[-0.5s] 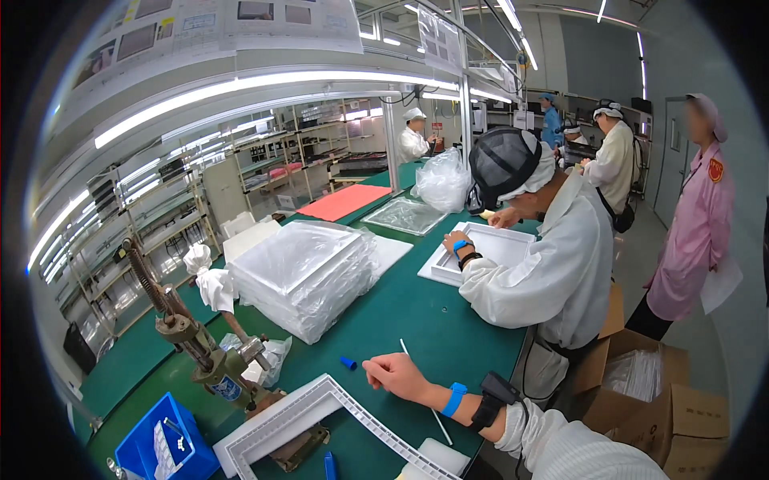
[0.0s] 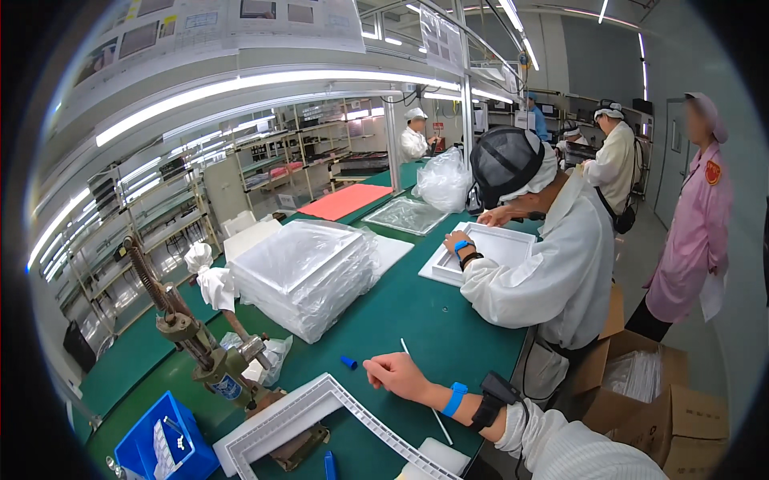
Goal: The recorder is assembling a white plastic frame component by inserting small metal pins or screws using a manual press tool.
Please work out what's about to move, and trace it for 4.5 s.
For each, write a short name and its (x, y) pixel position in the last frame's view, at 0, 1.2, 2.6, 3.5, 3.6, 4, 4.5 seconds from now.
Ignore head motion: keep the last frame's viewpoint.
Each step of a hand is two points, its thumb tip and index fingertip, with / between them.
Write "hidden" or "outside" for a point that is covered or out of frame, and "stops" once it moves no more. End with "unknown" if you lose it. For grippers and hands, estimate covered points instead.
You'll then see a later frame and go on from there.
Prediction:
press lever with white cloth-wrapped handle: (216, 288) (216, 288) (242, 317) (270, 377) stops
left hand: outside (275, 418)/(268, 414) (271, 416)/(265, 412) (260, 421)/(255, 419) stops
right hand: (366, 363)/(373, 381) (233, 261)/(228, 264) (231, 296)/(231, 285) (264, 388)/(260, 377) stops

